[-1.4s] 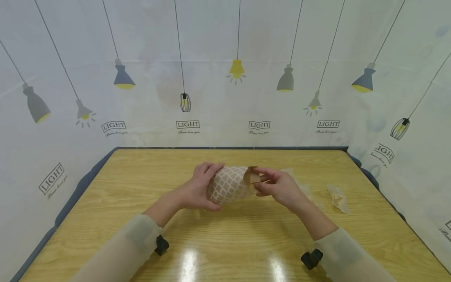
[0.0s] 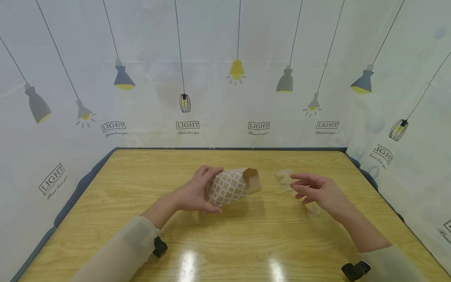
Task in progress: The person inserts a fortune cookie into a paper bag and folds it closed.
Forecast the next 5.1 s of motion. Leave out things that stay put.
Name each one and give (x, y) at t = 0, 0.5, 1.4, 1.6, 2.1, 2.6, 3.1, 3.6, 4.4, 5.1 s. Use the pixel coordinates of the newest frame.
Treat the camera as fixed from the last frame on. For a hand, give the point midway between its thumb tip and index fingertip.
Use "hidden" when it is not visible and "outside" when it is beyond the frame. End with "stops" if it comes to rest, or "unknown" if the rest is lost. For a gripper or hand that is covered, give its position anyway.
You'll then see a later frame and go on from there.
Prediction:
wrapped fortune cookie: (336, 199) (336, 199) (335, 199) (335, 199) (334, 191) (313, 183) (290, 182) (272, 181) (258, 183) (254, 183)
right hand: (290, 179) (333, 185) (329, 194) (327, 195) (328, 185) (310, 181) (292, 176) (276, 178) (262, 178) (259, 179)

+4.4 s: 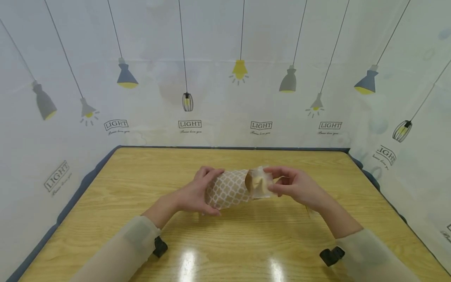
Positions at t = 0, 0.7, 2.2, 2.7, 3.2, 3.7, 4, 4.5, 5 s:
wrapped fortune cookie: (261, 183) (257, 182) (251, 183) hidden hidden hidden hidden hidden hidden
right hand: (265, 177) (261, 178) (258, 179) (255, 181) (262, 180) (302, 185) (312, 192) (304, 197) (303, 200)

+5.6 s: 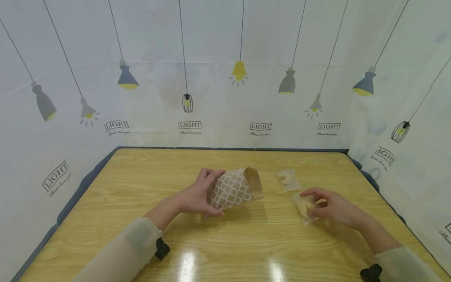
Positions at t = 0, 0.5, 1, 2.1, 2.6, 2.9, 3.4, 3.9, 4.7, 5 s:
wrapped fortune cookie: (306, 208) (294, 196) (278, 181) (260, 183) (255, 185) (253, 184) (252, 186) (252, 189) hidden hidden
right hand: (299, 200) (289, 189) (280, 177) (263, 176) (258, 177) (263, 178) (258, 182) (256, 183) (291, 176) (288, 173)

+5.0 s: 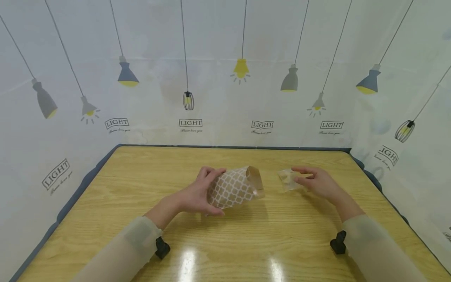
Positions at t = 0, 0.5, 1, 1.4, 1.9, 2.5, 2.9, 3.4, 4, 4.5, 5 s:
wrapped fortune cookie: (288, 179) (287, 181) (288, 185) (287, 189) (286, 189) (277, 184) (268, 185) (270, 184) (268, 185) (264, 183) (261, 185)
right hand: (290, 172) (286, 177) (287, 180) (286, 183) (283, 181) (277, 178) (269, 177) (271, 177) (264, 179) (270, 179) (265, 181)

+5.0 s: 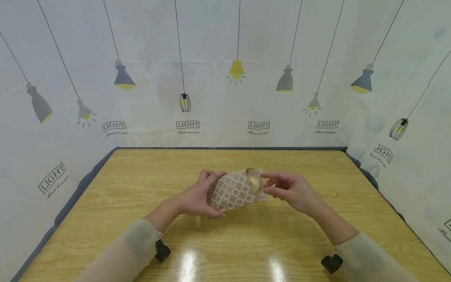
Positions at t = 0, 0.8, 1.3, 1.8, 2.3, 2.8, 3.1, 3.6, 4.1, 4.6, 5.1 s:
patterned brown paper bag: (233, 191) (233, 191) (234, 191) (235, 191) (236, 192) (232, 180) (235, 177) (243, 181) (241, 188) stops
left hand: (227, 191) (226, 191) (227, 191) (228, 191) (228, 192) (224, 184) (226, 181) (232, 181) (231, 171) stops
right hand: (262, 181) (263, 182) (259, 183) (255, 184) (253, 185) (262, 174) (254, 177) (254, 171) (252, 177) (253, 173) (250, 178)

